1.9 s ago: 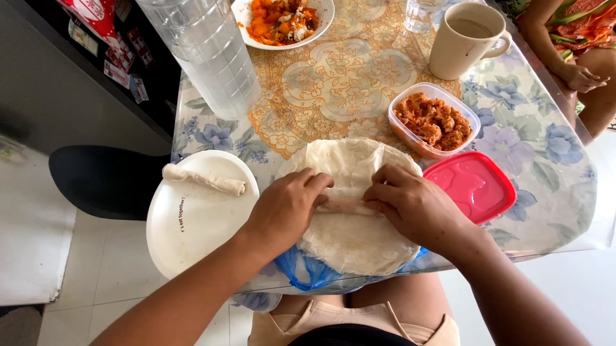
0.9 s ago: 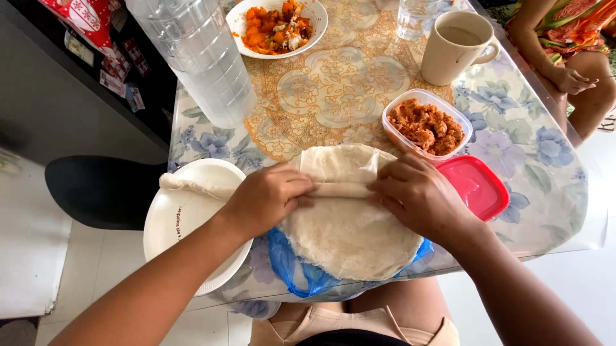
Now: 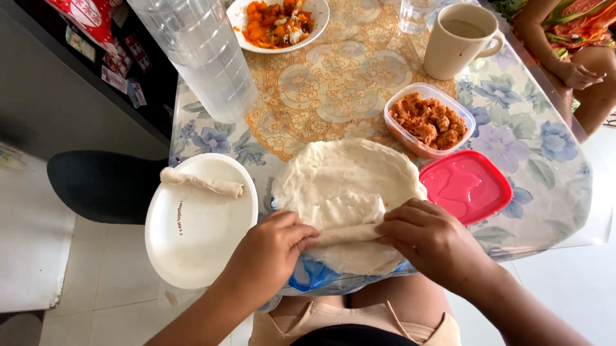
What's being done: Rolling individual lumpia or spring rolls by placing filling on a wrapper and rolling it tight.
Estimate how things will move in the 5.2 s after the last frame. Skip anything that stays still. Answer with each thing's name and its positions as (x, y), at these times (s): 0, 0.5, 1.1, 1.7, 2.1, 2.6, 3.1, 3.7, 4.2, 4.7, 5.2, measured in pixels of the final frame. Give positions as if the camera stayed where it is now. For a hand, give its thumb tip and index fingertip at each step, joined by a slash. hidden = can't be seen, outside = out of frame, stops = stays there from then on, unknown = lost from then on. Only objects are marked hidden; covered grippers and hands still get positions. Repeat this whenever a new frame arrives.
rolled lumpia: (346, 233) (358, 217) (361, 220) (359, 224) (349, 227) (345, 223) (350, 203) (343, 182) (226, 168) (210, 191) (204, 192)
left hand: (307, 245)/(314, 236) (352, 246)/(353, 216) (362, 264)/(350, 227) (357, 266)/(347, 232) (334, 243)/(337, 225) (325, 219)/(331, 217) (328, 216)/(338, 198) (341, 200)/(339, 165) (192, 182)/(205, 163) (193, 204)/(198, 159) (188, 210)/(190, 168)
right hand: (389, 241)/(383, 231) (410, 205)/(408, 197) (467, 208)/(461, 172) (389, 222)/(354, 203) (357, 228)/(328, 207) (366, 231)/(357, 213) (360, 197)/(356, 190) (360, 184)/(348, 173) (260, 178)/(256, 160) (233, 218)/(232, 175) (259, 195)/(253, 157)

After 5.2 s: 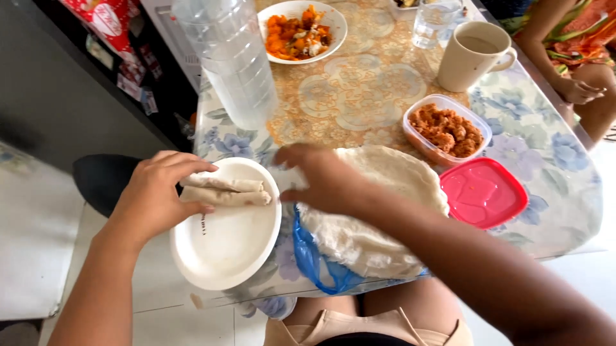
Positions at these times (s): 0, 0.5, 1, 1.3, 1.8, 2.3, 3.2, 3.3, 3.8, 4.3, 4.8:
portion of orange meat filling: hidden hidden hidden hidden hidden hidden (442, 129) (447, 126) (456, 112) (446, 115) (450, 106)
left hand: (211, 214)/(214, 173) (390, 251)/(383, 238) (394, 251)/(380, 233) (401, 268)/(396, 246) (393, 265)/(393, 259) (397, 266)/(395, 257) (395, 267)/(394, 259) (395, 267)/(395, 259) (392, 267)/(393, 259) (392, 269)/(394, 260) (378, 269)/(380, 256)
right hand: (282, 199)/(275, 163) (413, 186)/(421, 174) (436, 171)/(441, 168) (458, 134)/(449, 121) (455, 125)/(445, 112) (451, 120)/(437, 109) (453, 135)/(435, 125) (458, 128)/(441, 118) (459, 114)/(453, 106) (448, 119)/(441, 113) (453, 116)/(453, 101)

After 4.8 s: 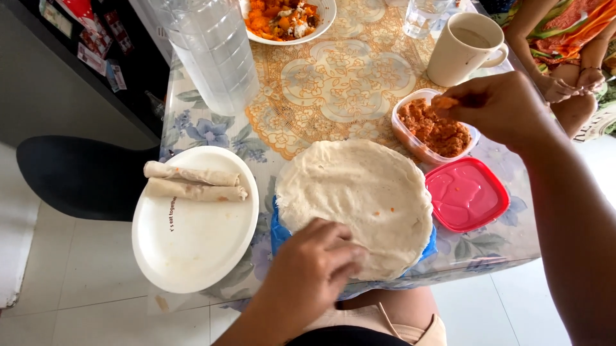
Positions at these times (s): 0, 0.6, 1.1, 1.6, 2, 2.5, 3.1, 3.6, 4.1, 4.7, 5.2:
portion of orange meat filling: (444, 103) (359, 240) (362, 238) (355, 234) (350, 240) (355, 239) (364, 239) (370, 239) (350, 236) (352, 238) (366, 238)
left hand: (362, 276)/(365, 262) (352, 253)/(350, 229) (358, 248)/(363, 223) (342, 235)/(356, 219) (327, 241)/(344, 232) (339, 246)/(335, 237) (333, 242)/(342, 235) (359, 244)/(368, 237) (321, 240)/(340, 226) (326, 246)/(338, 236) (327, 243)/(343, 233)
right hand: (446, 114)/(447, 98) (376, 240)/(369, 222) (375, 248)/(368, 231) (365, 245)/(360, 226) (363, 243)/(358, 232) (375, 249)/(374, 236) (396, 244)/(392, 235) (381, 247)/(383, 233) (359, 246)/(360, 232) (377, 246)/(371, 238) (394, 249)/(391, 235)

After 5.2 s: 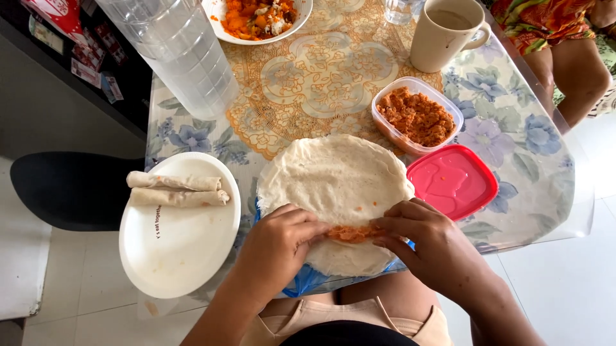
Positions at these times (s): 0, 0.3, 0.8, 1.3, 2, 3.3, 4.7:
portion of orange meat filling: (350, 233) (351, 233) (367, 235) (346, 232) (347, 233) (341, 232) (350, 236)
left hand: (311, 239)/(326, 229) (325, 237)/(335, 227) (370, 247)/(361, 241) (307, 217)/(309, 202) (315, 237)/(315, 223) (295, 237)/(295, 217) (281, 199)/(272, 196)
right hand: (380, 242)/(376, 228) (371, 238)/(370, 230) (385, 239)/(383, 230) (417, 121)/(411, 103) (435, 117)/(436, 110) (401, 230)/(383, 220) (391, 197)/(402, 185)

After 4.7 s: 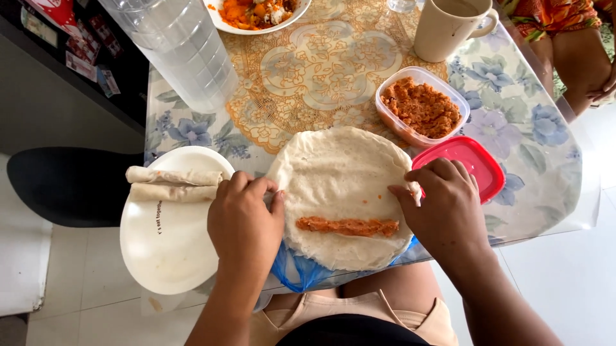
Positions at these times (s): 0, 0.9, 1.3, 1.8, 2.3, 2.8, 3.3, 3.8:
thin lumpia wrapper: (342, 198) (344, 200) (340, 202) (356, 210) (347, 218) (341, 203) (331, 190) (340, 212)
left hand: (281, 194)/(272, 191) (296, 179)/(294, 157) (314, 176)/(305, 152) (394, 188)/(412, 188) (374, 216)/(386, 209) (366, 210)/(372, 206) (409, 218)/(399, 166) (378, 191)/(381, 166)
right hand: (394, 192)/(405, 180) (383, 165)/(385, 161) (402, 184)/(404, 173) (405, 229)/(405, 228) (397, 232)/(399, 216) (383, 242)/(386, 238) (378, 254)/(375, 244) (399, 239)/(389, 229)

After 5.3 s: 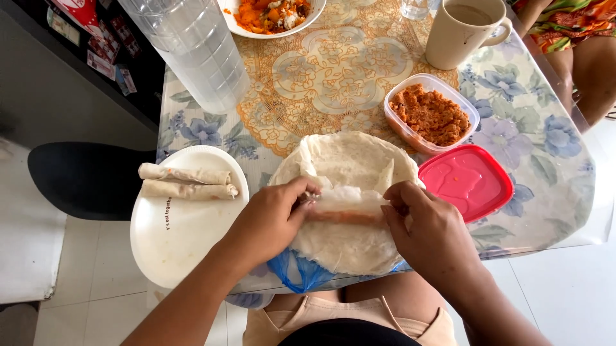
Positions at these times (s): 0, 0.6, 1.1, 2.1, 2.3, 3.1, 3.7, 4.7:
thin lumpia wrapper: (346, 197) (348, 186) (350, 186) (346, 197) (342, 204) (340, 196) (339, 187) (341, 217)
left hand: (315, 206)/(312, 196) (309, 167)/(314, 158) (331, 155)/(328, 127) (305, 206)/(320, 198) (301, 220)/(316, 217) (308, 209)/(318, 204) (314, 204)/(321, 194) (313, 225)/(312, 222)
right hand: (387, 207)/(392, 201) (369, 227)/(365, 214) (373, 230)/(364, 214) (378, 223)/(373, 207) (379, 225)/(381, 216) (372, 213)/(365, 203) (371, 199)/(364, 192) (382, 232)/(375, 223)

